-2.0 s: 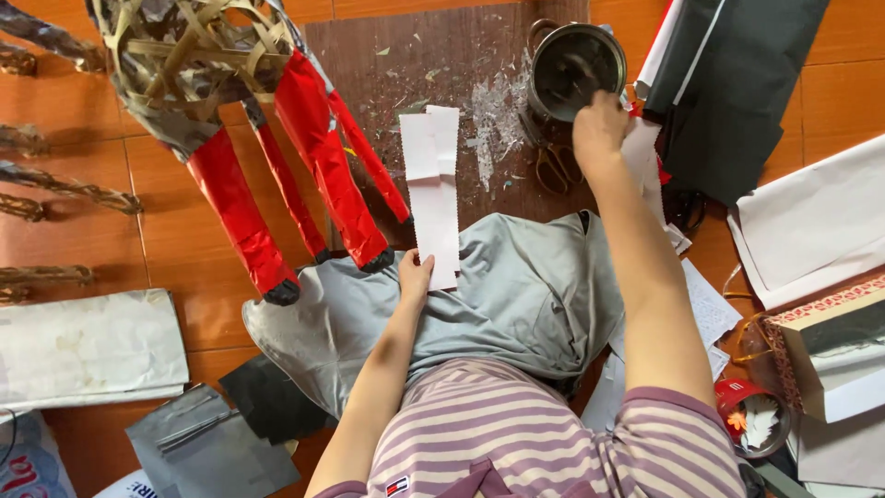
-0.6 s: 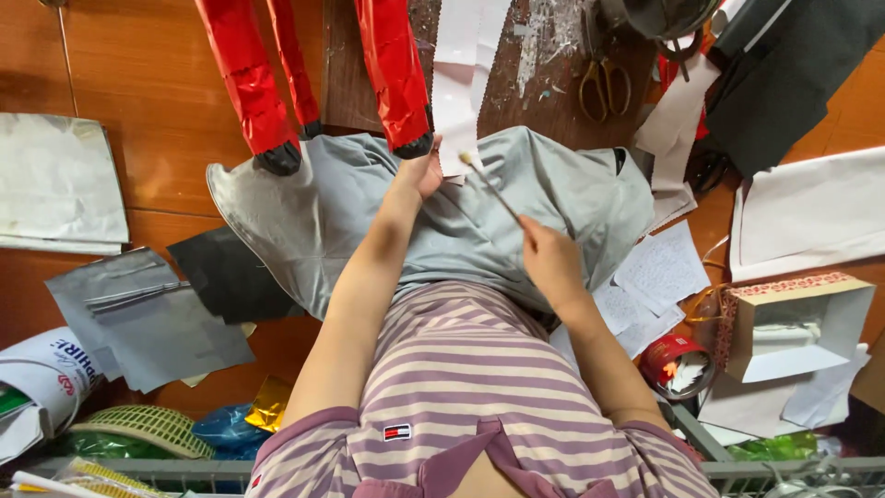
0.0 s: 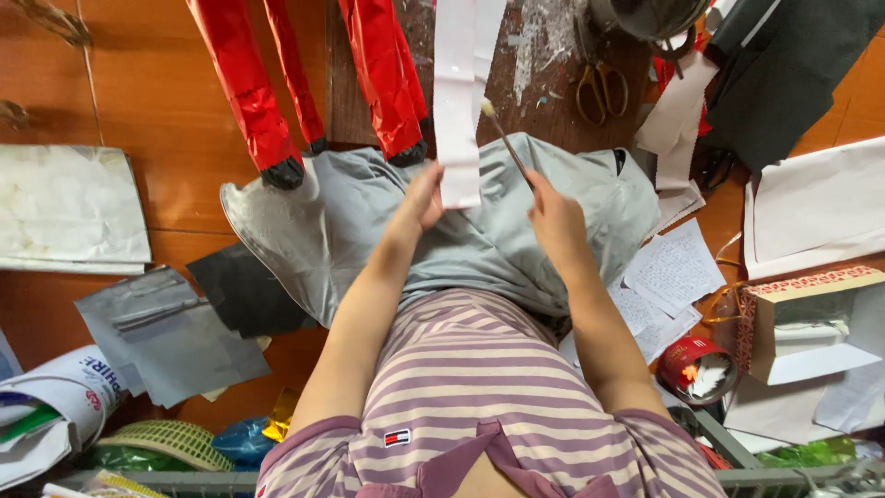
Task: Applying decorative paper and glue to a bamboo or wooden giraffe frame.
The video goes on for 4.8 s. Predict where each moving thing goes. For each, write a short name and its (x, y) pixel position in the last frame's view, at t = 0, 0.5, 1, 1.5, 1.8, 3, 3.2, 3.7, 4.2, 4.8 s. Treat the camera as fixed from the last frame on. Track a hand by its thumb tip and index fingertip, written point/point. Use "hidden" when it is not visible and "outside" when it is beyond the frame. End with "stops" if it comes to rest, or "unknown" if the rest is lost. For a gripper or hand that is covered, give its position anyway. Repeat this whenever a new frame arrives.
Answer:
glue brush: (510, 148) (489, 40) (560, 200) (682, 79) (630, 127) stops
long red-and-white paper strip: (456, 104) (456, 117) (460, 106) (483, 109) (482, 96) outside outside outside outside outside
left hand: (441, 159)/(459, 157) (445, 175)/(464, 173) (438, 110)/(463, 99) (461, 133)/(487, 121) (455, 141)/(485, 139) outside outside outside outside outside
right hand: (533, 197)/(527, 170) (495, 93)/(486, 71) (555, 202)/(546, 178) (626, 116)/(632, 102) (461, 200)/(469, 194) outside outside outside outside outside

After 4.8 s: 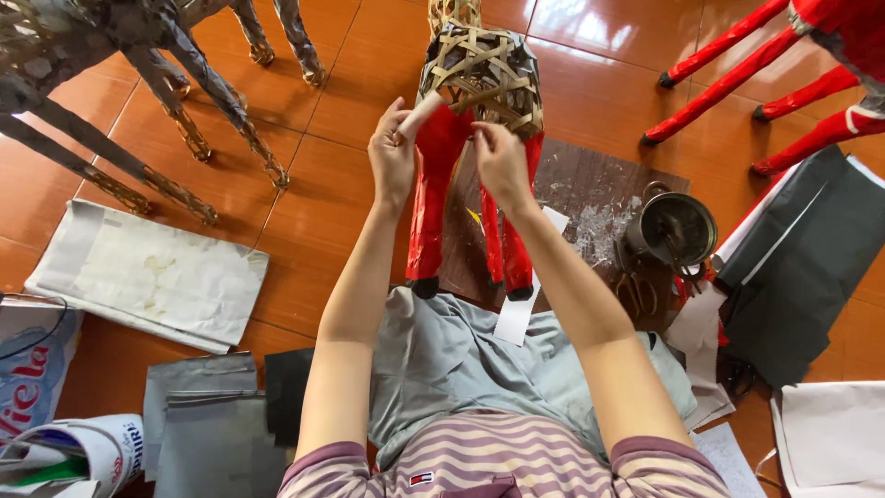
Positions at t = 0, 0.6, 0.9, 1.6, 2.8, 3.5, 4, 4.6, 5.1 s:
glue brush: (678, 252) (678, 252) (678, 252) (678, 252) (701, 251) (582, 264) (537, 323) (560, 364) (547, 273)
long red-and-white paper strip: (442, 127) (434, 132) (435, 137) (437, 147) (443, 177) stops
long red-and-white paper strip: (528, 288) (528, 288) (528, 288) (528, 288) (535, 280) (529, 278) (520, 283) (525, 275) (527, 318)
left hand: (413, 121)/(419, 112) (409, 111)/(419, 110) (412, 104)/(413, 103) (405, 108)/(420, 125) (505, 336)/(486, 323) (501, 326)/(505, 322) (503, 329)/(510, 330) (496, 313)/(510, 316) (500, 363)/(516, 368)
right hand: (471, 131)/(462, 126) (462, 149)/(466, 110) (463, 156)/(465, 117) (462, 156)/(472, 106) (688, 284)/(688, 279) (589, 290)/(583, 282) (550, 364)/(545, 351) (574, 413)/(572, 399) (552, 311)/(546, 295)

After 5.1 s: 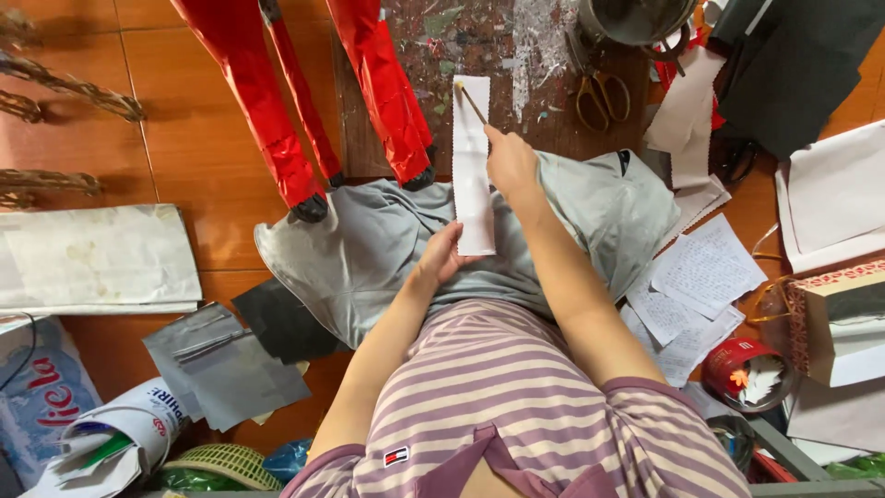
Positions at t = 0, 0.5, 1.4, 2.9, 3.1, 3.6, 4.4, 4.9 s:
bamboo animal frame with red legs: (311, 55) (311, 55) (253, 44) (328, 54) (323, 47) (358, 31) (338, 32) (329, 21)
glue brush: (474, 108) (652, 59) stops
long red-and-white paper strip: (473, 166) (482, 174) (541, 162) (382, 100) (354, 100) (442, 102) (355, 98) (341, 91)
left hand: (461, 222)/(480, 220) (468, 218)/(487, 212) (373, 164)/(428, 149) (380, 92)/(412, 85) (390, 86)/(413, 100) (402, 83)/(415, 72) (394, 96)/(406, 97) (341, 83)/(359, 55)
right hand: (499, 149)/(488, 130) (595, 114)/(592, 99) (557, 166)/(551, 154) (423, 105)/(408, 99) (371, 76)/(381, 89) (493, 85)/(472, 91) (354, 77)/(372, 86) (377, 147)/(345, 105)

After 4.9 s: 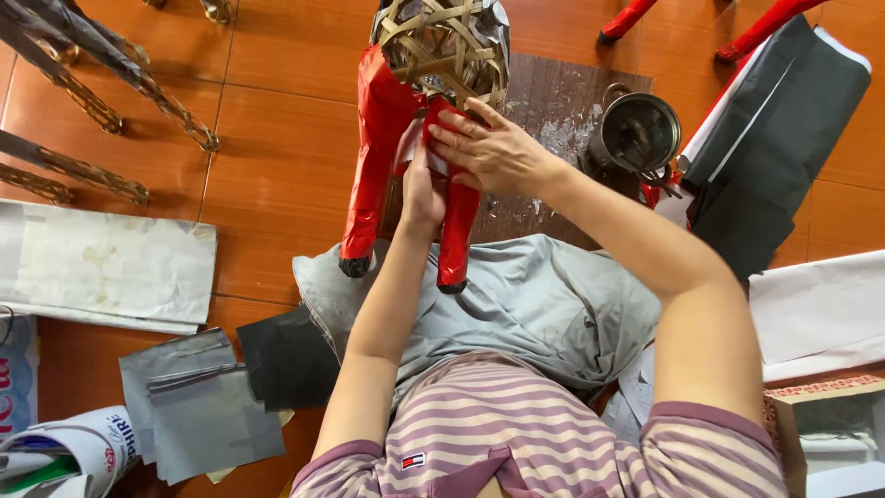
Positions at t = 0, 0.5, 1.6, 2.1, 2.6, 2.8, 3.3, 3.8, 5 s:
bamboo animal frame with red legs: (431, 90) (433, 86) (413, 82) (413, 82) (408, 92) (416, 98) (416, 102) (413, 93) (366, 82)
long red-and-white paper strip: (434, 136) (441, 134) (478, 115) (471, 113) (459, 112) stops
left hand: (420, 135)/(436, 120) (411, 142)/(429, 129) (464, 153)/(472, 102) (471, 158)/(463, 100) (463, 207)/(427, 159) (455, 232)/(426, 192) (471, 259)/(445, 220) (309, 260)/(354, 235) (347, 267)/(374, 265)
right hand: (453, 180)/(436, 145) (436, 175)/(465, 153) (483, 120)/(479, 126) (482, 106)/(465, 109) (462, 121)/(441, 119) (501, 119)/(480, 104) (432, 107)/(492, 47) (446, 272)/(457, 206) (466, 255)/(469, 218)

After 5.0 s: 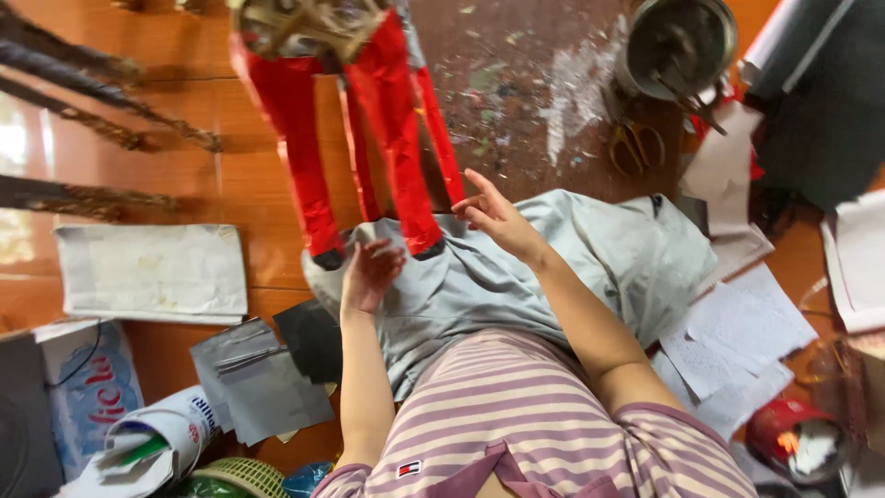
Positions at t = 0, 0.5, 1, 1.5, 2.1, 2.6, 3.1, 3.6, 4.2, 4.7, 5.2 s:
glue brush: (689, 94) (689, 94) (689, 94) (689, 94) (689, 94) (639, 80) (584, 114) (475, 144) (477, 225) (483, 147) (627, 62)
short red-and-white paper strip: hidden (685, 143) (677, 130) (680, 145) (520, 206) (480, 165) (478, 159) (475, 161) (461, 151) (473, 181) (482, 196)
short red-and-white paper strip: hidden hidden hidden (692, 141) (526, 200) (479, 150) (474, 143) (465, 129) stops
left hand: (354, 244)/(383, 237) (449, 242)/(461, 241) (452, 238)/(462, 236) (455, 239)/(464, 238) (522, 230)/(525, 193) (477, 193)/(472, 188) (478, 190)/(473, 182) (480, 194)/(486, 189) (461, 177)/(477, 172) (468, 206)/(485, 201) (473, 198)/(487, 187)
right hand: (466, 214)/(466, 172) (600, 178)/(599, 179) (672, 179)/(707, 153) (693, 183)/(713, 171) (552, 211)/(539, 205) (671, 103)/(674, 91) (610, 133)/(607, 118) (513, 176)/(502, 162) (520, 254)/(517, 245) (514, 183)/(500, 166) (624, 97)/(632, 78)

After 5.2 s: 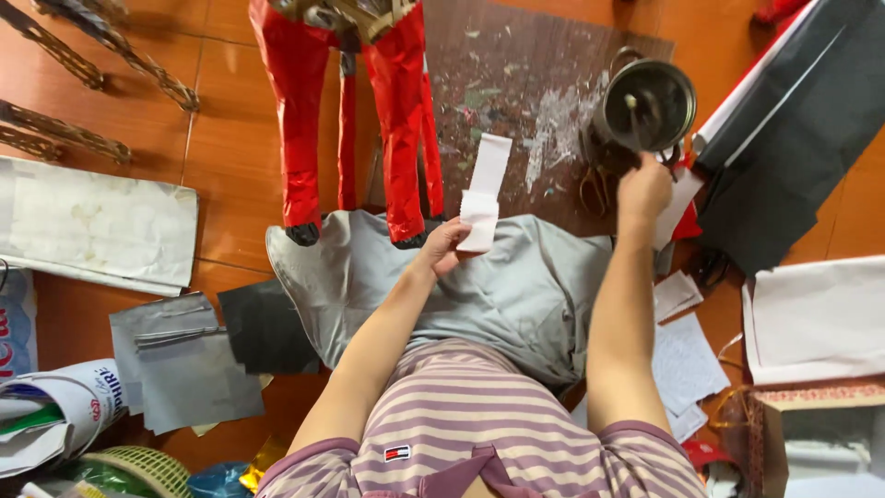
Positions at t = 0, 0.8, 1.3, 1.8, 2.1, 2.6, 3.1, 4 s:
glue brush: (637, 131) (653, 88) stops
short red-and-white paper strip: (478, 221) (434, 50) outside outside outside outside outside outside
left hand: (465, 221)/(480, 214) (382, 63)/(387, 49) outside outside outside outside outside (402, 2)/outside
right hand: (626, 162)/(635, 147) (498, 41)/(485, 33) outside outside outside outside outside outside

